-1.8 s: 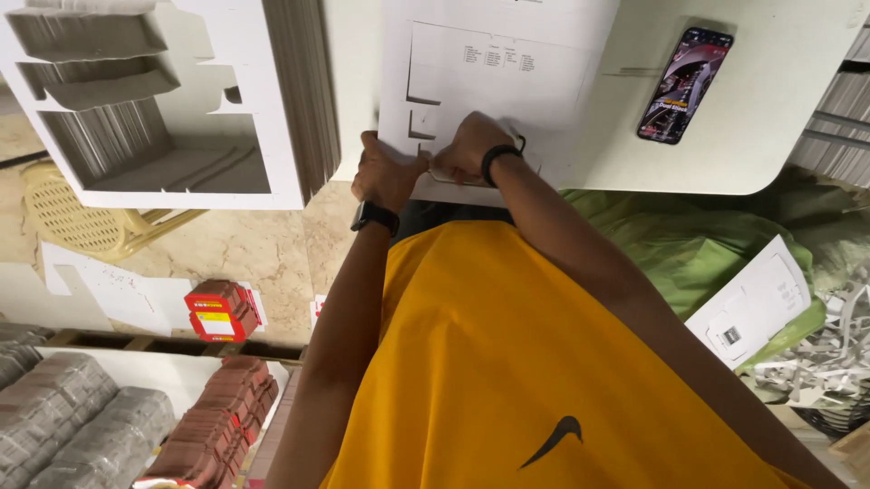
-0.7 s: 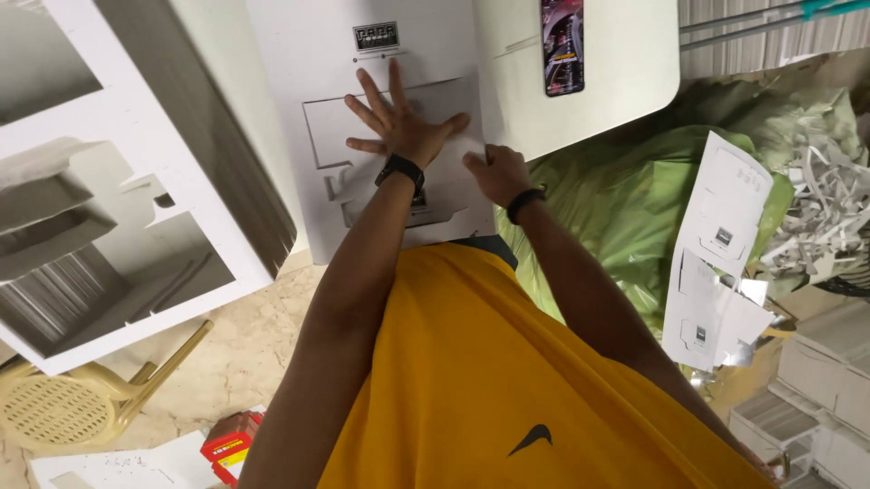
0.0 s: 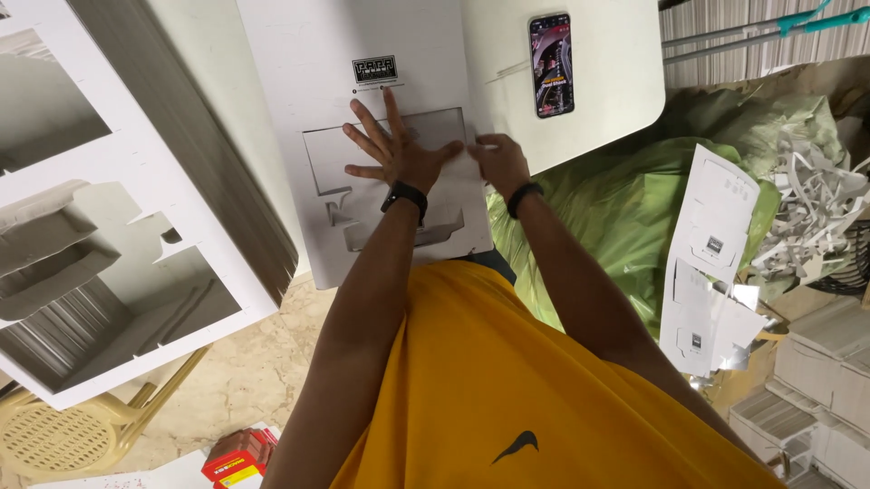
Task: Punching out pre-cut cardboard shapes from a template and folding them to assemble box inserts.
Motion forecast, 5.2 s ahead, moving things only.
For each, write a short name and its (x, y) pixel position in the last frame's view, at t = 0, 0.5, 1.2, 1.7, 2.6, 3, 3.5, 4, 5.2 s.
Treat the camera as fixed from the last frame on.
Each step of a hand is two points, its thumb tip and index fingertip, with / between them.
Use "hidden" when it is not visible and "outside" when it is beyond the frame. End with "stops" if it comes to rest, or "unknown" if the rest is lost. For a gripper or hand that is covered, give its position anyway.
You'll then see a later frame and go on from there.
left hand: (464, 146)/(382, 92) (472, 140)/(380, 91) (464, 180)/(410, 110) (467, 189)/(410, 115) (473, 191)/(409, 113) (471, 193)/(408, 114) (473, 195)/(412, 115) (467, 186)/(417, 112) (443, 198)/(425, 143)
right hand: (470, 147)/(477, 141) (463, 136)/(471, 132) (472, 183)/(479, 174) (473, 183)/(482, 177) (476, 180)/(481, 176) (476, 182)/(479, 182) (453, 167)/(478, 187) (455, 178)/(479, 194) (468, 203)/(471, 192)

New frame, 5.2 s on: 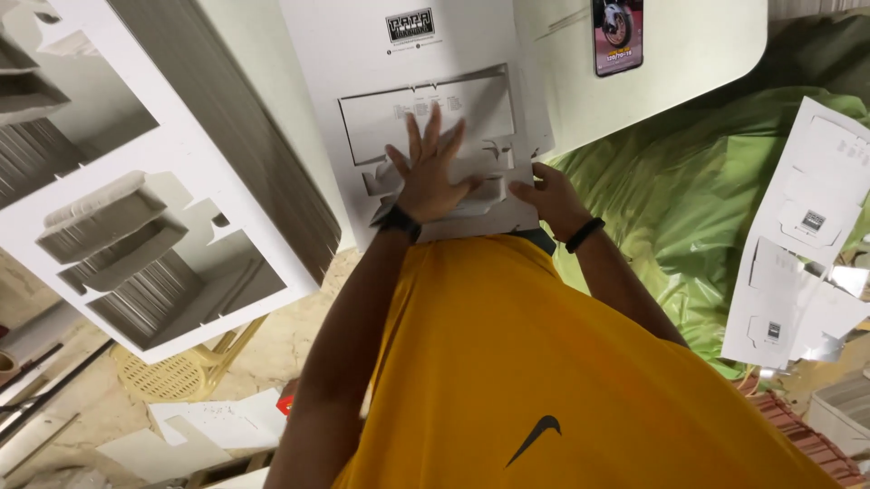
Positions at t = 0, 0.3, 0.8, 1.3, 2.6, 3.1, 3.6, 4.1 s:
white die-cut cardboard template sheets: (415, 71) (417, 68) (426, 72) (490, 59) (697, 67) (697, 67) (479, 72) (483, 77)
white cardboard box blanks with logo: (432, 144) (429, 145) (425, 135) (493, 161) (568, 133) (642, 74) outside hidden
left hand: (480, 179)/(462, 120) (488, 240)/(473, 202) (475, 216)/(467, 188) (486, 179)/(468, 158) (527, 169)/(519, 147) (458, 162)/(517, 148) (497, 227)/(490, 185) (485, 213)/(481, 185)
right hand: (508, 183)/(513, 170) (514, 170)/(512, 167) (497, 215)/(488, 194) (570, 185)/(570, 172) outside/(623, 11) (810, 26)/(813, 25) outside outside

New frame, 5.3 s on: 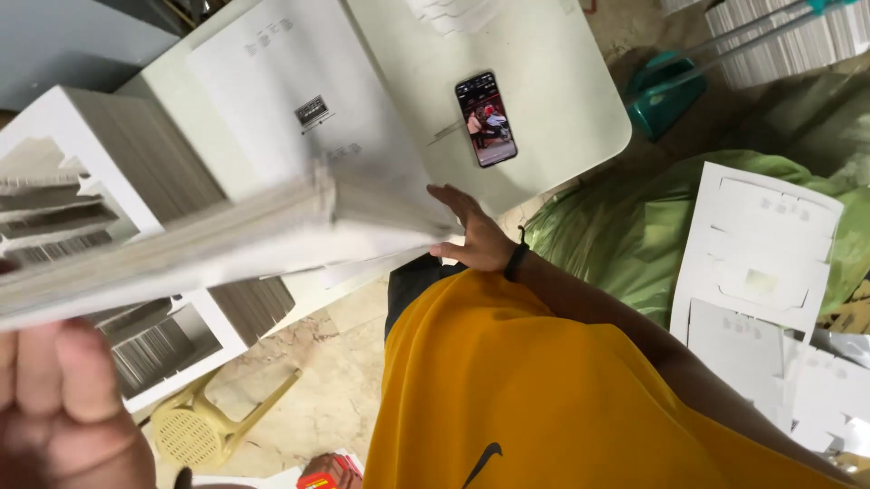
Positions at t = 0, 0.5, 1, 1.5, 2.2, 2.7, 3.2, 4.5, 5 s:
white die-cut cardboard template sheets: (238, 238) (198, 212) (302, 182) (328, 229) (331, 257) (261, 239) (252, 225) (216, 235) (221, 193)
left hand: outside outside (201, 129)/(221, 112) (319, 394)/(331, 378) (376, 393)/(382, 395) (344, 308)/(298, 281) (334, 317)/(306, 286) (324, 276)/(319, 279) (322, 274)/(315, 287)
right hand: (436, 255)/(429, 191) (419, 235)/(415, 219) (417, 218)/(426, 215) (426, 216)/(442, 208) (416, 221)/(442, 209) (413, 220)/(434, 215) (413, 273)/(421, 205) (310, 296)/(335, 293) (301, 286)/(327, 288)

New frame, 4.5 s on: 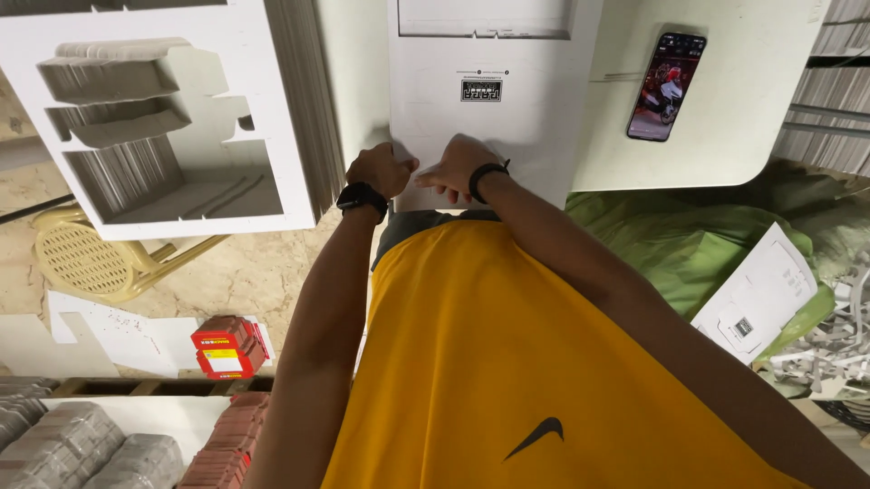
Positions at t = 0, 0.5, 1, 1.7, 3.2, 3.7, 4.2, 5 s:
white die-cut cardboard template sheets: (483, 88) (481, 69) (479, 62) (481, 65) (478, 87) (482, 111) (489, 128) (488, 124)
left hand: (418, 163)/(397, 161) (414, 160)/(391, 169) (409, 156)/(390, 167) (412, 145)/(392, 157) (407, 190)/(397, 202) (393, 210)/(415, 189) (408, 203)/(429, 206) (416, 183)/(385, 189)
right hand: (416, 186)/(440, 193) (405, 168)/(431, 183) (408, 168)/(428, 180) (406, 157)/(426, 175) (416, 167)/(436, 179) (452, 176)/(473, 191) (462, 185)/(485, 192) (467, 175)/(481, 184)

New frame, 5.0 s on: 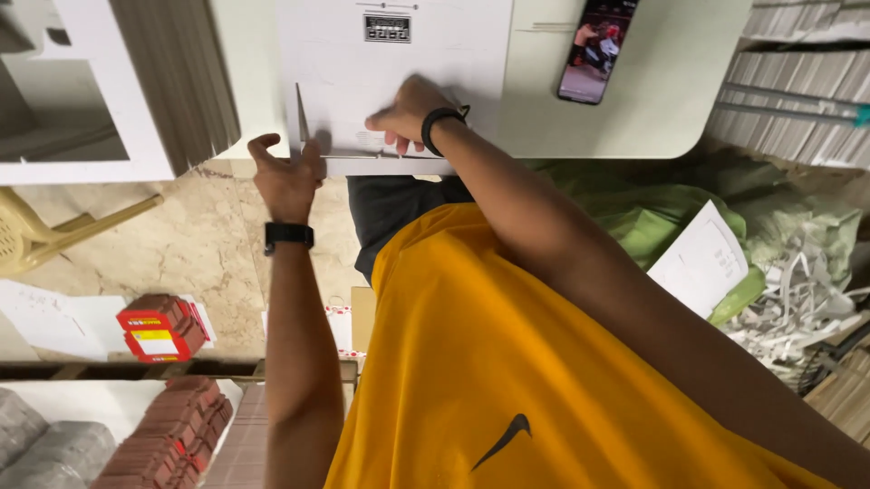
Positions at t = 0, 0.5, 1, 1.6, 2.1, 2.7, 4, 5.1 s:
white die-cut cardboard template sheets: (394, 71) (388, 30) (388, 16) (388, 15) (385, 17) (386, 24) (385, 4) outside
left hand: (314, 138)/(283, 144) (307, 153)/(272, 127) (457, 159)/(476, 50) (452, 158)/(468, 45) (447, 158)/(469, 45) (448, 159)/(464, 50) outside (378, 19)/outside
right hand: (366, 128)/(385, 140) (497, 147)/(497, 170) (482, 152)/(466, 170) (468, 169)/(466, 163) (461, 120)/(462, 143) (458, 128)/(458, 143) (339, 2)/(336, 52) outside/(371, 47)

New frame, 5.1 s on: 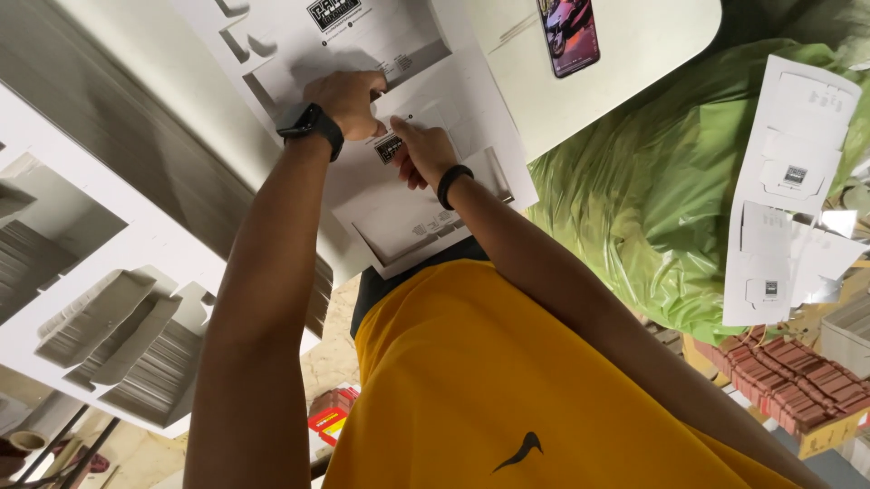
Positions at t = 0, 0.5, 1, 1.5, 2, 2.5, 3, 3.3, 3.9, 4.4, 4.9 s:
white die-cut cardboard template sheets: (381, 115) (382, 111) (389, 112) (387, 115) (383, 118) (390, 127) (395, 125) (391, 135) (396, 137) (397, 131) (397, 139)
left hand: (384, 132)/(382, 93) (383, 127)/(379, 101) (366, 149)/(356, 113) (365, 163)/(348, 138) (355, 156)/(342, 125) (335, 191)/(324, 190) (366, 193)/(352, 188) (350, 216)/(336, 205) (352, 214)/(341, 212) (371, 217)/(342, 211) (372, 223)/(346, 224)
right hand: (392, 116)/(396, 162) (390, 123)/(392, 155) (386, 141)/(391, 168) (372, 149)/(386, 169) (370, 152)/(385, 169) (354, 182)/(376, 200) (356, 184)/(370, 197) (353, 221)/(383, 228) (353, 222)/(381, 228) (355, 209)/(374, 220) (356, 215)/(378, 222)

